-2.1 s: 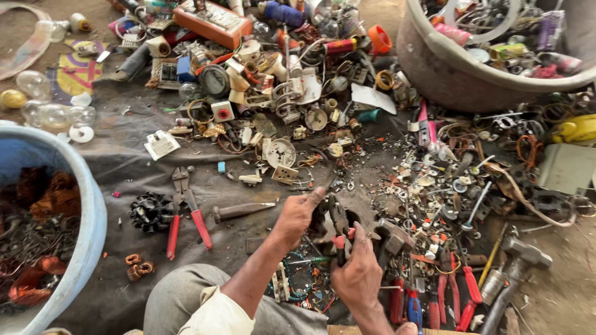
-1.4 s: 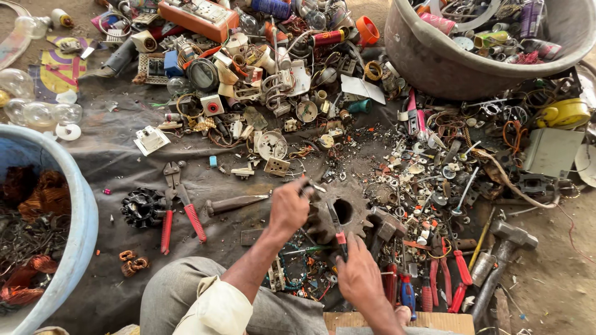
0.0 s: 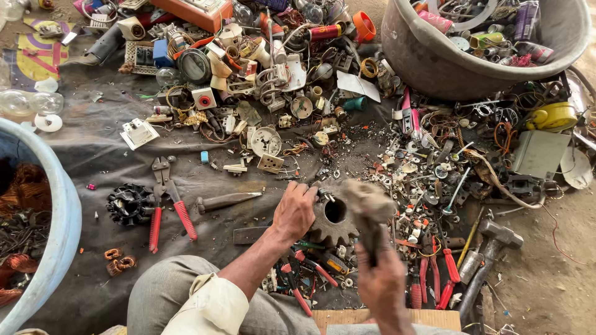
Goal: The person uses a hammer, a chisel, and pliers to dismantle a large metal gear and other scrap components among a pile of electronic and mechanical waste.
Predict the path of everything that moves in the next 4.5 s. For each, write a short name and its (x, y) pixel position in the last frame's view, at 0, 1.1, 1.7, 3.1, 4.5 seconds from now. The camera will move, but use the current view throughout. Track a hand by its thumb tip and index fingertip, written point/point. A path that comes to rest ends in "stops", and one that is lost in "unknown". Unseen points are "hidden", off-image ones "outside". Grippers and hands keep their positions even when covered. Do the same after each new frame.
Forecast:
hammer with dark handle: (370, 221) (368, 225) (353, 235) (357, 228) (363, 233)
small metal scrap part: (324, 195) (325, 196) (333, 201) (337, 219) (298, 183)
left hand: (310, 197)/(313, 188) (313, 197)/(313, 192) (328, 199)/(329, 197) (342, 224)/(341, 205) (294, 173)/(305, 179)
right hand: (357, 246)/(376, 221) (362, 241)/(361, 230) (346, 241)/(361, 231) (346, 236)/(344, 223) (304, 265)/(311, 248)

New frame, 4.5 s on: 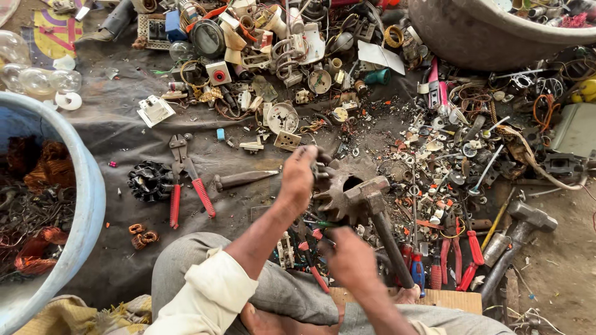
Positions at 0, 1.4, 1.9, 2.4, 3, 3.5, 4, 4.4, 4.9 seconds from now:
red and black handled pliers: (311, 247) (331, 216) (333, 213) (330, 212) (337, 208) (340, 211) (359, 197) (338, 206) (307, 245)
small metal scrap part: (315, 160) (315, 171) (318, 171) (317, 170) (318, 183) (314, 180) (316, 172) (317, 167) (319, 160)
left hand: (310, 150)/(322, 156) (311, 158)/(321, 171) (324, 158)/(322, 156) (312, 157)/(317, 158) (321, 170)/(325, 162) (313, 169)/(328, 157) (202, 148)/(210, 137) (4, 176)/(9, 165) (325, 159)/(332, 150)
right hand: (319, 244)/(328, 227) (323, 238)/(332, 226) (323, 233)/(337, 221) (322, 236)/(335, 217) (331, 228)/(327, 235) (349, 241)/(333, 225) (361, 229)/(348, 210) (335, 239)/(325, 225) (350, 228)/(362, 217)

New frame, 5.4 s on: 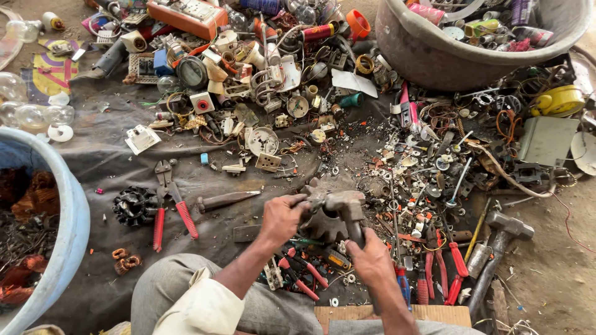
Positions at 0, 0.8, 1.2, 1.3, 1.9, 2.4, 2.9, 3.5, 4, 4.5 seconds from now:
red and black handled pliers: (294, 264) (294, 264) (294, 264) (294, 264) (294, 264) (294, 264) (281, 266) (312, 235) (322, 232) (314, 234)
hammer with dark handle: (352, 223) (340, 224) (380, 226) (404, 247) (369, 226) (356, 228) stops
small metal scrap part: (310, 200) (315, 201) (318, 198) (317, 198) (304, 194) (306, 184) (299, 182) (305, 187) (300, 193) (307, 190)
left hand: (305, 201)/(306, 194) (315, 205)/(314, 196) (314, 204)/(312, 200) (314, 205)/(312, 200) (302, 193)/(305, 187) (295, 183)/(298, 180) (288, 174)/(289, 171) (301, 186)/(299, 180) (296, 185)/(296, 183) (305, 192)/(308, 185)
right hand: (348, 242)/(356, 241) (333, 232)/(337, 240) (365, 247)/(359, 244) (359, 250)/(353, 243) (364, 233)/(356, 239) (314, 253)/(319, 241) (284, 288)/(299, 280) (309, 259)/(303, 240) (308, 251)/(318, 249) (308, 257)/(305, 250)

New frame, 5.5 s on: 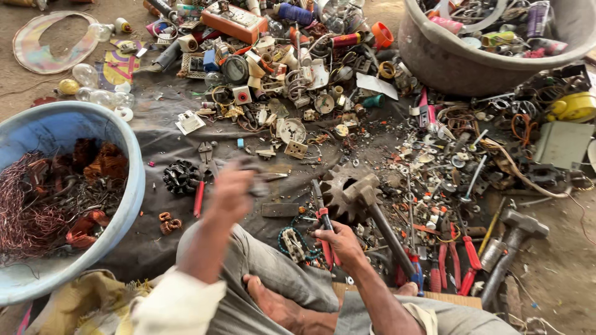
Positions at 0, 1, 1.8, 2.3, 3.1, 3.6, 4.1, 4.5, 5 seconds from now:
red and black handled pliers: (323, 216) (321, 217) (308, 212) (306, 234) stops
hammer with dark handle: (373, 208) (373, 208) (373, 208) (373, 208) (373, 208) (365, 206) (364, 205) (363, 202) (368, 199)
beige electrical socket block: (295, 150) (295, 150) (295, 150) (295, 150) (323, 154) (332, 179) (331, 178) (332, 182) (334, 182)
left hand: (251, 179)/(251, 160) (191, 163)/(189, 151) (314, 139)/(315, 141) (298, 170)/(298, 169) (313, 159)/(312, 158) (318, 192)/(322, 188) (330, 192)/(323, 169) (331, 194)/(325, 174) (330, 196)/(326, 174)
right hand: (317, 233)/(315, 229) (312, 240)/(314, 239) (306, 223)/(311, 211) (379, 219)/(377, 221) (443, 253)/(455, 238) (366, 230)/(379, 225) (364, 224)/(375, 226) (359, 215)/(356, 227) (360, 213)/(356, 219)

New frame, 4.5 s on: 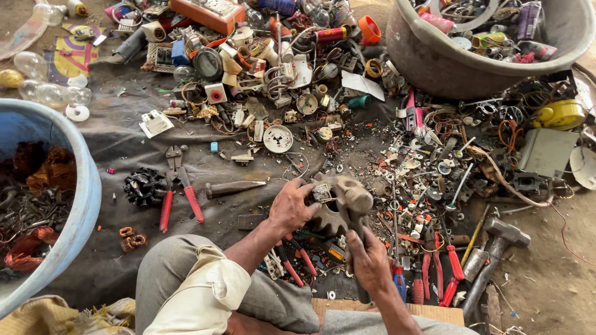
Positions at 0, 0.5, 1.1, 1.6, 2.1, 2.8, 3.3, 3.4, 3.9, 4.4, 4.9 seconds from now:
hammer with dark handle: (354, 217) (359, 214) (336, 211) (347, 199) (345, 204) (363, 214) (354, 218) (349, 213) (358, 211) (364, 209) (357, 219)
right hand: (350, 232)/(346, 242) (351, 230)/(345, 234) (340, 226)/(343, 241) (348, 216)/(344, 221) (344, 222)/(343, 235) (356, 234)/(348, 242) (351, 235)/(347, 243) (351, 231)/(348, 244) (357, 230)/(350, 242) (360, 228)/(356, 239) (352, 230)/(348, 244)

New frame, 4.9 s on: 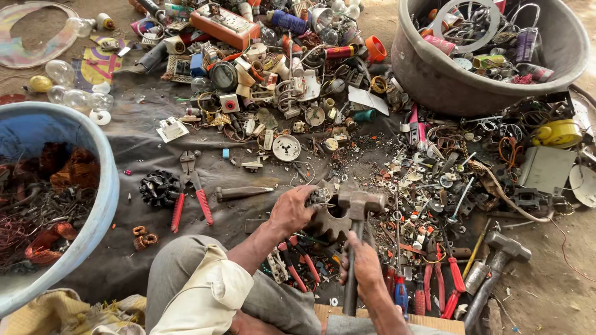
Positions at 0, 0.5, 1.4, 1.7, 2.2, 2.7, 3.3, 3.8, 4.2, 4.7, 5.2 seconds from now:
hammer with dark handle: (358, 223) (362, 229) (341, 222) stops
beige electrical socket block: (318, 196) (308, 193) (298, 175) (300, 175) (299, 175) (298, 173) (298, 172) (320, 186) (327, 203) (301, 198) (297, 196)
small beige socket fragment: hidden hidden hidden hidden hidden hidden hidden hidden hidden (324, 216) (318, 235)
left hand: (318, 207)/(315, 186) (312, 203)/(307, 189) (305, 184)/(294, 166) (306, 184)/(296, 167) (306, 184)/(295, 167) (303, 183)/(296, 170) (302, 180)/(293, 168) (320, 198)/(318, 177) (321, 213)/(329, 195) (297, 186)/(315, 181) (290, 169)/(313, 179)
right hand: (352, 235)/(348, 249) (354, 240)/(366, 235) (327, 200)/(330, 198) (327, 198)/(330, 195) (328, 192)/(330, 193) (349, 187)/(342, 184) (323, 204)/(305, 202) (348, 200)/(337, 195) (339, 209)/(341, 200) (325, 221)/(336, 211) (322, 240)/(325, 234)

